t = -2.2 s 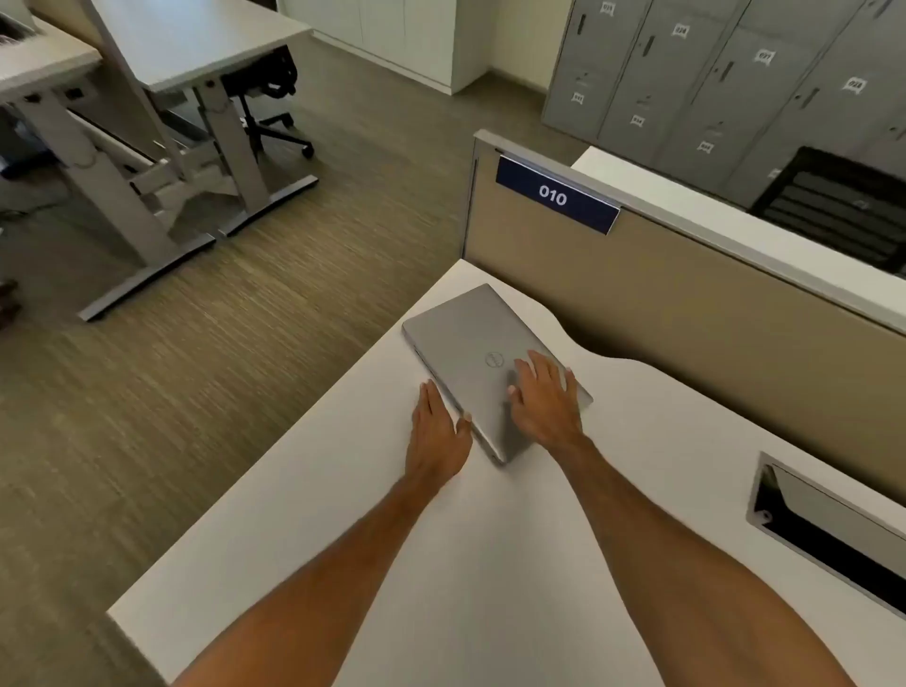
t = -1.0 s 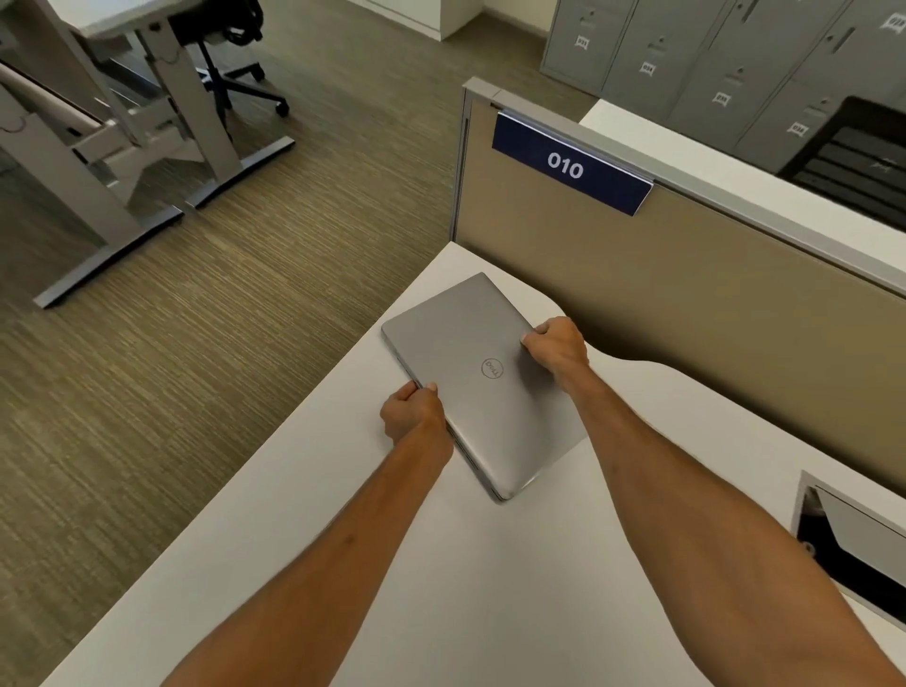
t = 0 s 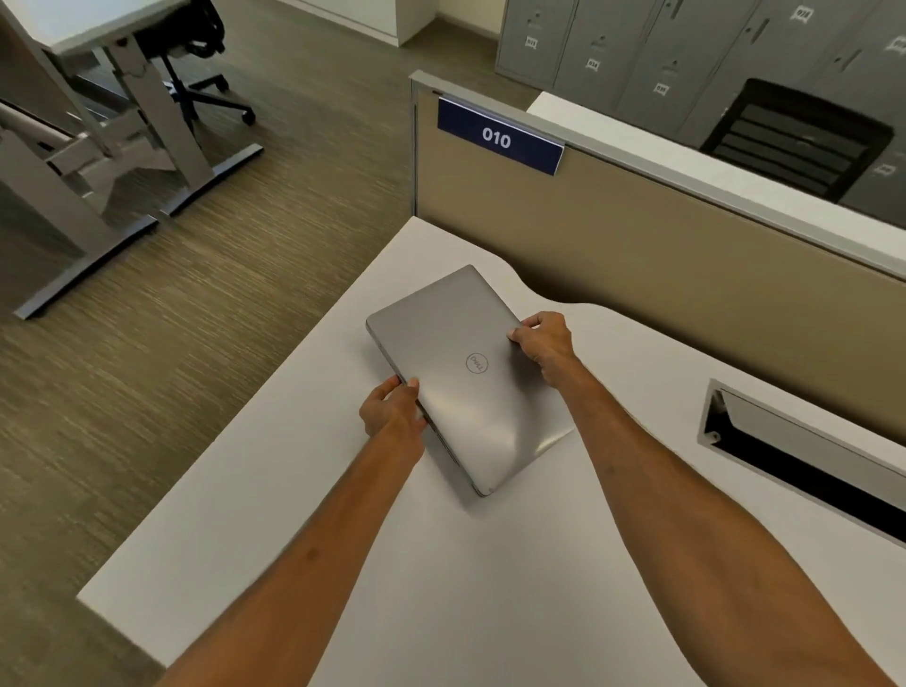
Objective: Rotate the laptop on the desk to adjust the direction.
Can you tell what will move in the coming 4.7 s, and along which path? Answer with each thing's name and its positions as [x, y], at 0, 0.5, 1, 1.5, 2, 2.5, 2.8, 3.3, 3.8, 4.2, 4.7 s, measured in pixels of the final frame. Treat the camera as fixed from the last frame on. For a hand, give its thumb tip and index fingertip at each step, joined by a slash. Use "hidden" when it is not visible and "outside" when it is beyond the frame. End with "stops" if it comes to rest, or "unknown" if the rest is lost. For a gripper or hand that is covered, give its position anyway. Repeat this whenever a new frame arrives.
silver Dell laptop: [477, 365] [542, 482] [632, 623] outside outside outside outside outside outside outside outside
left hand: [416, 382]/[400, 377] [473, 501]/[452, 490] [557, 640]/[531, 616] outside outside outside outside outside outside/[602, 655] [652, 670]/[625, 639] [669, 639]/[647, 613]
right hand: [508, 333]/[519, 332] [572, 442]/[590, 441] [667, 572]/[683, 569] [756, 677]/[767, 671] [755, 678]/[771, 676] [763, 676]/[769, 670] outside outside/[774, 679] outside outside outside

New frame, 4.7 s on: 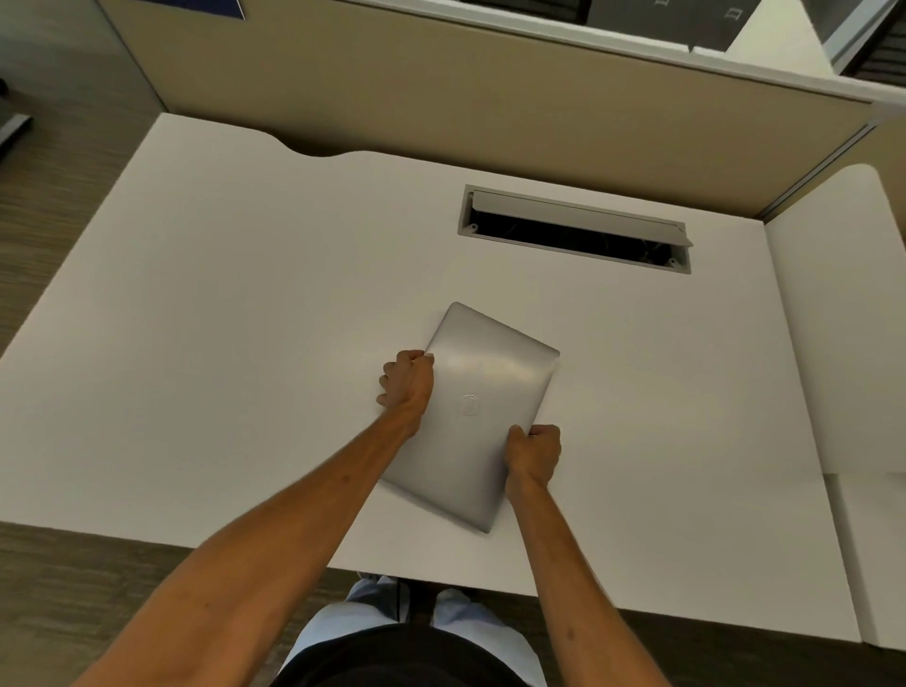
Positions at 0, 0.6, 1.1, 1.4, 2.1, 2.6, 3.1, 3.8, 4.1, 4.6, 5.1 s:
silver Dell laptop: [469, 408] [468, 406] [466, 405] [468, 405] [468, 406] [463, 405] [462, 415] [465, 421] [465, 430] [461, 440] [459, 443]
left hand: [426, 358]/[421, 355] [431, 374]/[419, 358] [374, 443]/[350, 417] [376, 487]/[351, 478] [410, 477]/[382, 472] [383, 467]/[386, 459] [361, 426]/[362, 430] [379, 399]/[381, 394] [382, 413]/[392, 392] [375, 411]/[389, 398] [370, 422]/[384, 408]
right hand: [516, 432]/[526, 436] [512, 432]/[524, 439] [514, 354]/[510, 340] [504, 335]/[493, 323] [496, 333]/[491, 329] [499, 339]/[497, 331] [523, 365]/[527, 355] [552, 422]/[554, 405] [553, 438]/[557, 424] [550, 454]/[555, 442] [551, 456]/[557, 443]

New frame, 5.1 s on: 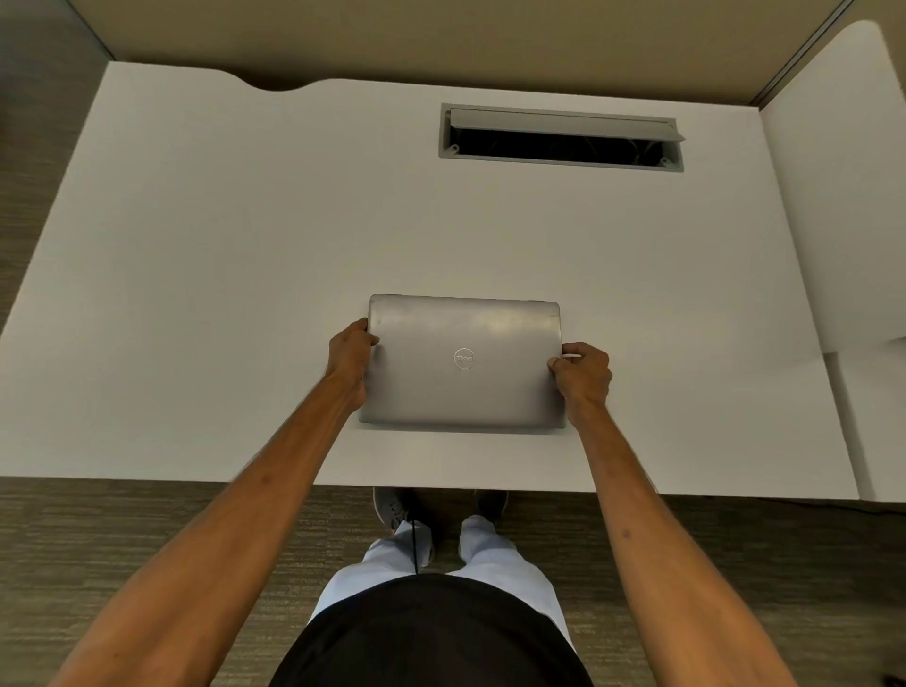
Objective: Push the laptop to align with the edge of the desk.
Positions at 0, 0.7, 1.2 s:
left hand: [374, 347]/[384, 331] [374, 346]/[384, 332] [410, 346]/[392, 304]
right hand: [554, 363]/[559, 351] [552, 365]/[558, 354] [521, 348]/[540, 310]

